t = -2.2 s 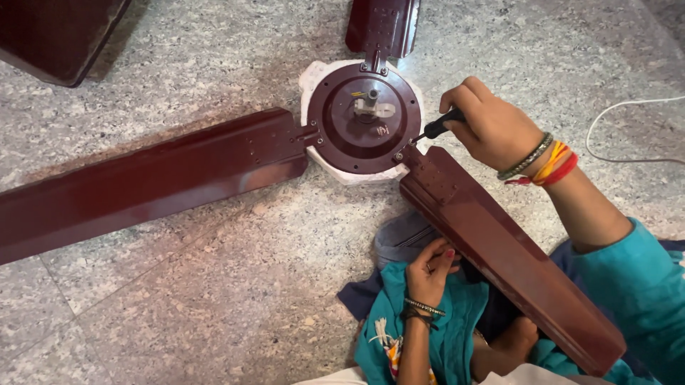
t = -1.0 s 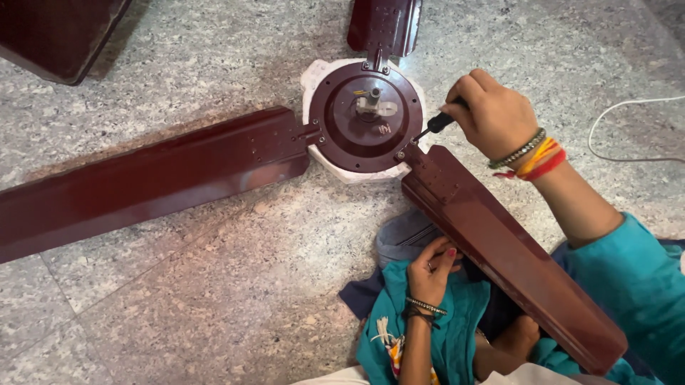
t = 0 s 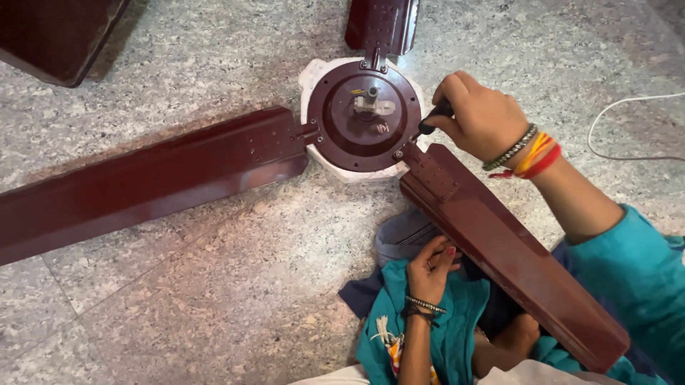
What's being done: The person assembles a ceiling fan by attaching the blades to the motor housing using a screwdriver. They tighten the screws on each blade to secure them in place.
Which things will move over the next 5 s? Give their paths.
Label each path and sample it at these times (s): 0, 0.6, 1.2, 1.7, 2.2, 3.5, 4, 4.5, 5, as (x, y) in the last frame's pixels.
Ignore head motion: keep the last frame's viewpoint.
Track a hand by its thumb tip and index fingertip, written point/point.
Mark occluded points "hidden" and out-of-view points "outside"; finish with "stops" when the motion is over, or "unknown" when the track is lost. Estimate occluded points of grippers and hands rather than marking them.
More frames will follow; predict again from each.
left hand: (451, 251)/(446, 236) (460, 247)/(452, 239) (457, 237)/(460, 227) (458, 239)/(462, 233) stops
right hand: (427, 124)/(443, 99) (439, 109)/(450, 94) (438, 125)/(445, 99) (436, 107)/(455, 99) (435, 121)/(465, 105) (435, 126)/(446, 108) (446, 129)/(448, 106) (432, 136)/(445, 114) (438, 126)/(452, 111)

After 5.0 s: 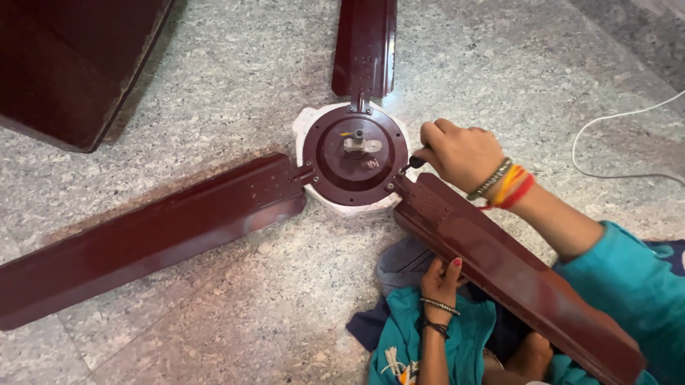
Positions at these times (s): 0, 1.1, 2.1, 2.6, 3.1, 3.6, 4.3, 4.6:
right hand: (417, 153)/(428, 139) (417, 159)/(421, 140) (416, 148)/(434, 133) (409, 142)/(431, 132) (406, 150)/(420, 135) (410, 146)/(424, 132) (424, 165)/(421, 146) (411, 155)/(425, 143)

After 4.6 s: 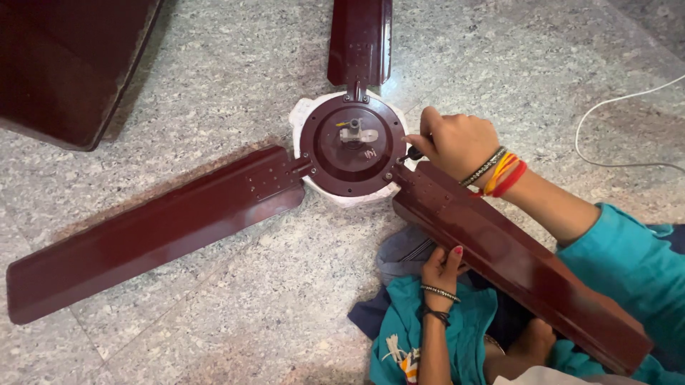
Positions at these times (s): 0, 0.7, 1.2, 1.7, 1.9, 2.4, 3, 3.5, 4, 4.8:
black-handled screwdriver: (416, 152) (423, 144) (422, 149) (423, 149) (426, 147) (423, 148) (408, 161) (413, 158) (410, 164) (404, 166)
left hand: (456, 249)/(461, 243) (458, 249)/(462, 243) (458, 248)/(462, 243) (457, 249)/(463, 246) (457, 249)/(464, 247) (455, 250)/(463, 245) (454, 251)/(463, 252) (456, 252)/(464, 251) (456, 251)/(464, 252) (457, 252)/(463, 261)
right hand: (412, 145)/(427, 132) (428, 150)/(425, 125) (416, 146)/(431, 132) (421, 142)/(430, 124) (428, 152)/(423, 131) (415, 156)/(430, 139) (409, 170)/(412, 153) (415, 166)/(418, 151) (415, 172)/(413, 156) (401, 171)/(420, 154)

